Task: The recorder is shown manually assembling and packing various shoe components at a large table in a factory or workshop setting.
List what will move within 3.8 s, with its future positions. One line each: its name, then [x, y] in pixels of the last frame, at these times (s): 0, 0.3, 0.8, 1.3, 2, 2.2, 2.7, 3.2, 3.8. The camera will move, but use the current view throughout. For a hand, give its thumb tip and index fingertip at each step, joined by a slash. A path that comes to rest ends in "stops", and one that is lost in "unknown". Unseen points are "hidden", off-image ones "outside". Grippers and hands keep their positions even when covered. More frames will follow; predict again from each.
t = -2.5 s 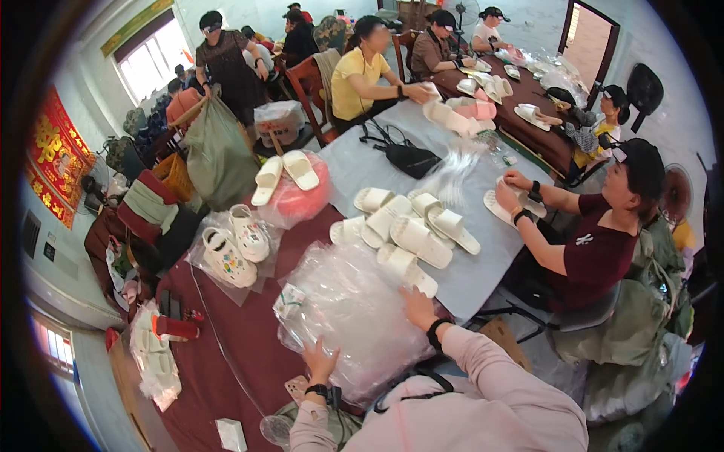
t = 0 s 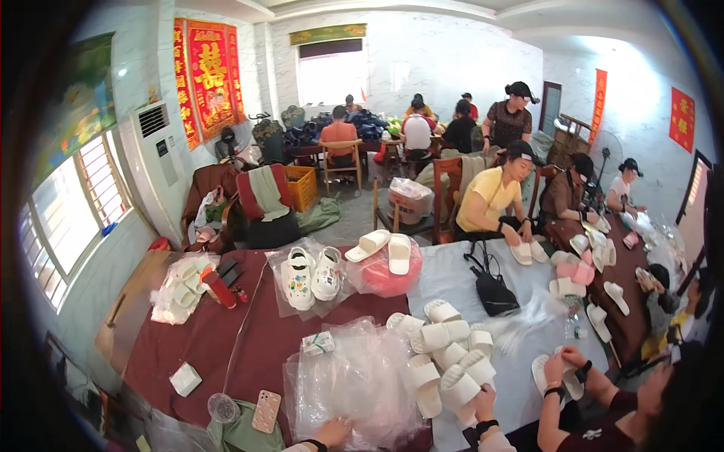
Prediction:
pair of white slide sandals: [465, 382] [400, 421] [360, 444] [347, 436] [344, 433] [346, 432] [361, 423] [366, 412] [374, 408]
left hand: [346, 436]/[354, 420] [338, 425]/[351, 416] [326, 416]/[336, 404] [320, 419]/[321, 408] [319, 395]/[321, 393] [321, 386]/[324, 384] [328, 389]/[332, 383] [333, 389]/[336, 378] [333, 404]/[335, 393]
right hand: [473, 387]/[473, 385] [409, 419]/[405, 416] [366, 442]/[361, 436] [355, 435]/[351, 429] [351, 429]/[348, 426] [353, 428]/[348, 425] [367, 420]/[366, 417] [373, 414]/[374, 410] [381, 408]/[383, 404]

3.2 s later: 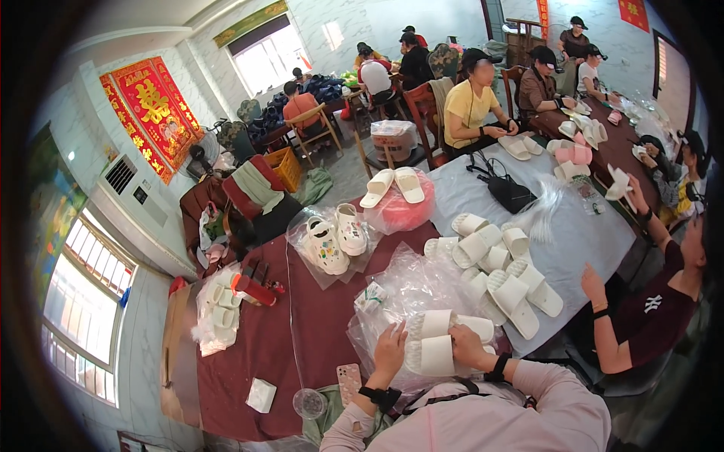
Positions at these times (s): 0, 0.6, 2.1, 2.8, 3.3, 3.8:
pair of white slide sandals: [443, 342] [448, 337] [455, 348] [443, 314] [429, 309] [429, 309]
clear plastic bag: [416, 307] [417, 311] [429, 322] [428, 318] [424, 318] [418, 309]
left hand: [405, 333]/[403, 322] [410, 349]/[407, 338] [420, 345]/[419, 343] [443, 358]/[439, 356] [392, 330]/[375, 316] [394, 321]/[394, 314]
right hand: [450, 342]/[449, 338] [454, 334]/[455, 329] [441, 334]/[445, 332] [419, 347]/[415, 332] [442, 353]/[439, 343] [438, 345]/[429, 345]

